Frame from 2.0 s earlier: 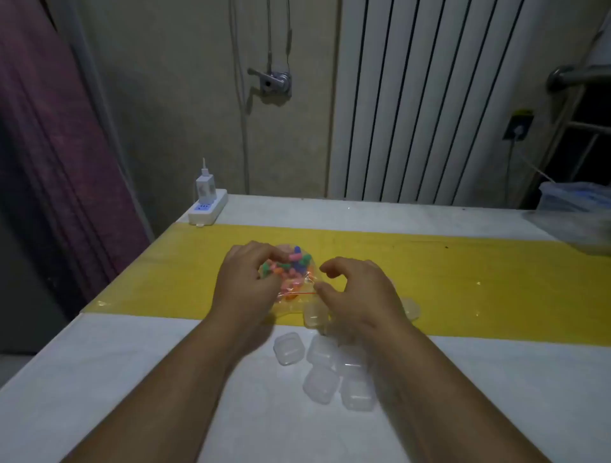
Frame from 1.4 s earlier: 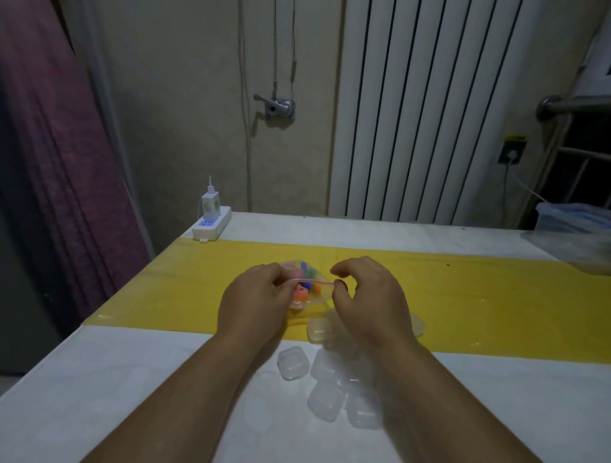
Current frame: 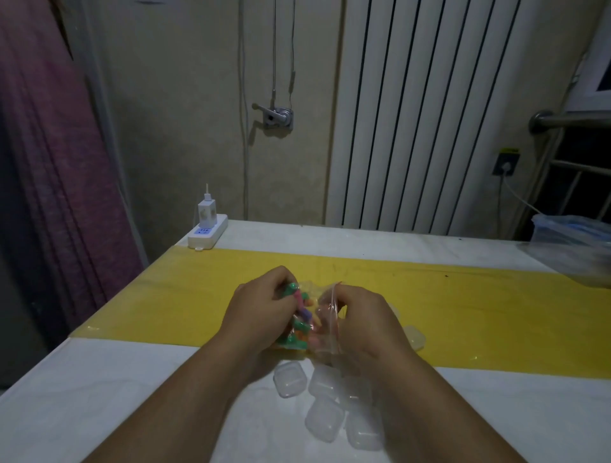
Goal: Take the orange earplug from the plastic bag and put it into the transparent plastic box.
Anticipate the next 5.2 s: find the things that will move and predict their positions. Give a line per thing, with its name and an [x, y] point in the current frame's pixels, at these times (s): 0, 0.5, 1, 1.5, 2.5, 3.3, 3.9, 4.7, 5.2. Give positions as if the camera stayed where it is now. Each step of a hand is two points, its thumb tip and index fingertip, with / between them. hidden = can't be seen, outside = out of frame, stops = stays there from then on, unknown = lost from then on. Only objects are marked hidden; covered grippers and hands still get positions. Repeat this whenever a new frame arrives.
clear plastic bag of colorful earplugs: [305, 318] [306, 315] [308, 314] [295, 296] [268, 287] stops
orange earplug pair: hidden hidden hidden [355, 277] [333, 296] [340, 300] [357, 295] [351, 313] [360, 314]
small transparent plastic box: [322, 345] [322, 345] [322, 345] [322, 345] [322, 345] [322, 345] [326, 345] [333, 299] [343, 305]
left hand: [293, 300]/[297, 295] [294, 297]/[301, 296] [294, 299]/[310, 287] [273, 270]/[276, 259] [323, 297]/[329, 287] [333, 301]/[336, 300] [335, 329]/[331, 325] [326, 314]/[332, 297] [333, 312]/[345, 288]
right hand: [318, 319]/[323, 310] [317, 302]/[312, 295] [318, 301]/[325, 301] [354, 276]/[355, 288] [359, 279]/[351, 270] [341, 298]/[344, 296] [357, 294]/[361, 294] [349, 290]/[342, 308] [358, 291]/[346, 299]

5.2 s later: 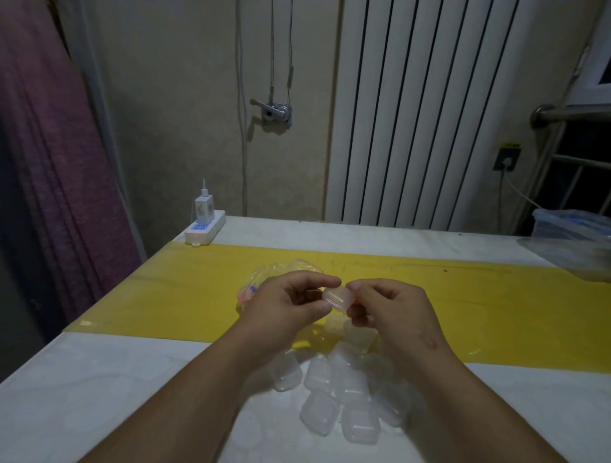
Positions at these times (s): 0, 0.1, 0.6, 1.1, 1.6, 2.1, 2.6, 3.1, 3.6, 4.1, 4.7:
orange earplug pair: [355, 307] [354, 300] [353, 294] [344, 303] [343, 301] [342, 299] [336, 289] [335, 296] [343, 294] [337, 295] [318, 336]
small transparent plastic box: [338, 298] [336, 293] [335, 290] [333, 287] [326, 289] [326, 296] [319, 295] [320, 297] [331, 293] [337, 293] [318, 334]
left hand: [329, 305]/[341, 281] [329, 302]/[336, 281] [340, 294]/[337, 272] [332, 303]/[332, 279] [337, 298]/[328, 283] [315, 297]/[333, 278] [331, 307]/[332, 277] [332, 308]/[330, 279] [328, 288]/[326, 261] [326, 294]/[330, 268] [319, 313]/[324, 317]
right hand: [354, 284]/[341, 292] [359, 290]/[345, 290] [339, 298]/[336, 284] [345, 283]/[336, 296] [337, 289]/[329, 301] [348, 293]/[340, 291] [342, 291]/[341, 291] [337, 290]/[336, 288] [350, 288]/[357, 286] [358, 275]/[345, 280] [355, 286]/[350, 279]

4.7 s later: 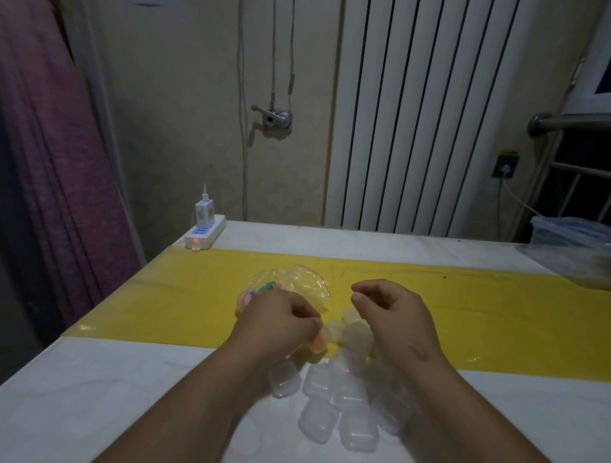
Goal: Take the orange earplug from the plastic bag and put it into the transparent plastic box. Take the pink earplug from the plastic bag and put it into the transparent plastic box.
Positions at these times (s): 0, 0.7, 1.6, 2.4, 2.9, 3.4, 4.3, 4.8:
clear plastic bag of colorful earplugs: [282, 284] [294, 291] [298, 292] [295, 290] [301, 289] stops
orange earplug pair: [317, 342] [307, 355] stops
pink earplug pair: hidden hidden hidden [331, 281] [337, 299] [335, 299] [336, 301] [349, 300]
small transparent plastic box: [317, 340] [307, 353] stops
small transparent plastic box: [284, 379] [284, 379] [284, 379] [284, 379] [284, 379] [284, 379] [284, 379] [295, 336]
left hand: [318, 319]/[323, 323] [306, 298]/[291, 294] [290, 306]/[296, 304] [290, 296]/[290, 291] [324, 300]/[332, 295] [321, 298]/[315, 292] [314, 336]/[294, 329] [301, 335]/[320, 320]
right hand: [354, 292]/[349, 285] [348, 272]/[338, 273] [302, 313]/[308, 314] [324, 277]/[329, 277] [325, 304]/[334, 300] [341, 305]/[347, 303] [331, 293]/[339, 300] [352, 293]/[342, 289]

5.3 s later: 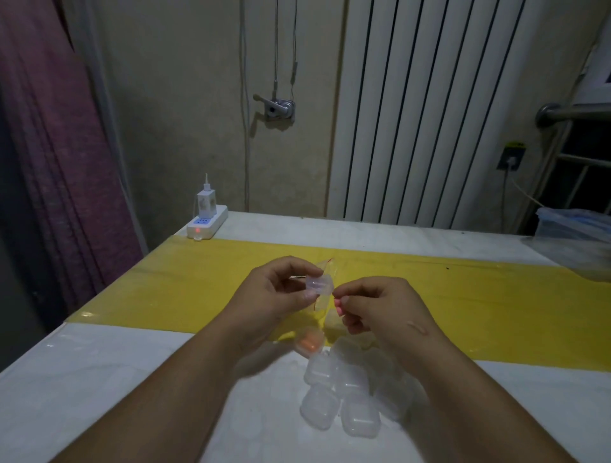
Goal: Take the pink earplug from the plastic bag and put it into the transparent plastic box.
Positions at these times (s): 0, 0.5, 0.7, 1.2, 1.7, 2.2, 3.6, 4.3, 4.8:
pink earplug pair: [339, 306] [334, 303] [333, 306] [334, 307] [335, 307] [336, 308] hidden [328, 288] [330, 293]
left hand: [319, 297]/[320, 274] [321, 301]/[321, 279] [323, 294]/[320, 277] [330, 299]/[329, 264] [330, 293]/[342, 270] [327, 290]/[322, 274] [322, 301]/[330, 275] [330, 303]/[329, 275] [331, 304]/[331, 276]
right hand: [344, 300]/[332, 297] [334, 297]/[330, 293] [329, 291]/[326, 294] [332, 293]/[325, 297] [337, 294]/[335, 310] [332, 291]/[328, 305] [342, 289]/[340, 290] [334, 286]/[334, 287] [330, 284]/[332, 281]

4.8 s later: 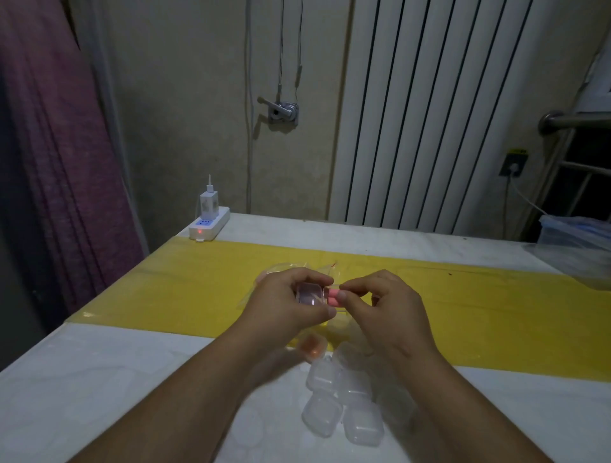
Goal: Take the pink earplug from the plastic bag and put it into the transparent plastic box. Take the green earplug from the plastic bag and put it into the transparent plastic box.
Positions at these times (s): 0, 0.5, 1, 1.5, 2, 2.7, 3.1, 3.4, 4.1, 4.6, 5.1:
clear plastic bag of colorful earplugs: [282, 271] [282, 271] [282, 271] [282, 271] [296, 292] [289, 289] [285, 289] stops
pink earplug pair: [333, 298] [339, 288] [339, 287] [280, 328] [290, 346] stops
small transparent plastic box: [320, 296] [330, 286] [340, 287] [280, 327] [290, 346] stops
left hand: [335, 309]/[334, 281] [309, 278]/[330, 273] [313, 262]/[322, 262] [280, 304]/[286, 308] [267, 281]/[282, 271] [270, 297]/[284, 282] [263, 302]/[282, 280] [266, 297]/[281, 283] [272, 301]/[282, 288] [278, 305]/[280, 291] [276, 301]/[277, 289]
right hand: [333, 289]/[335, 286] [343, 282]/[350, 275] [337, 283]/[344, 279] [349, 284]/[342, 279] [355, 287]/[341, 278] [310, 297]/[300, 298] [302, 297]/[302, 294] [302, 294]/[292, 302] [287, 305]/[289, 311] [297, 306]/[300, 307] [289, 306]/[294, 304]

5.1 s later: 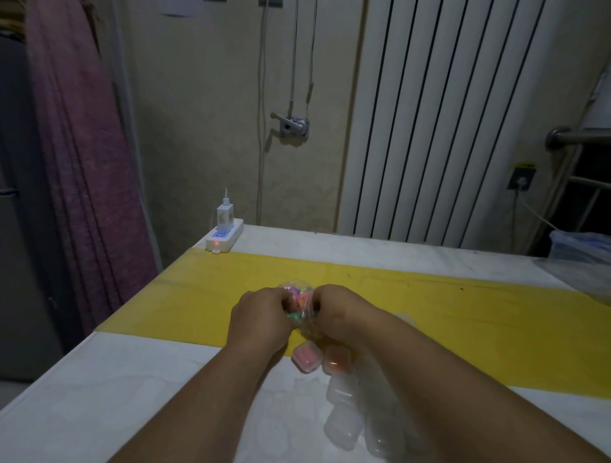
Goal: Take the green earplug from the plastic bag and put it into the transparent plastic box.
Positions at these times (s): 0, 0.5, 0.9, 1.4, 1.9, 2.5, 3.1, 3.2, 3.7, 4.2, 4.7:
clear plastic bag of colorful earplugs: [300, 305] [281, 297] stops
green earplug pair: hidden [360, 308] [360, 314] [356, 308] [359, 316] [368, 311] [370, 315] [373, 317] [361, 331] [368, 310] [363, 323]
small transparent plastic box: [342, 389] [342, 389] [342, 389] [342, 389] [342, 389] [342, 390] [351, 332] [352, 331] [348, 310] [345, 302] [349, 297]
left hand: [293, 313]/[294, 301] [317, 294]/[327, 287] [345, 307]/[343, 303] [346, 307]/[343, 299] [351, 310]/[350, 306] [351, 383]/[359, 360] [346, 344]/[352, 321] [348, 343]/[352, 319] [341, 330]/[344, 306] [346, 315]/[351, 296] [351, 313]/[350, 291]
right hand: [307, 318]/[311, 317] [346, 309]/[352, 308] [346, 324]/[357, 312] [360, 323]/[367, 323] [353, 329]/[365, 307] [367, 313]/[370, 304] [378, 315]/[370, 309] [386, 321]/[370, 311] [357, 312]/[355, 319] [372, 310]/[365, 305] [362, 302]/[355, 315]

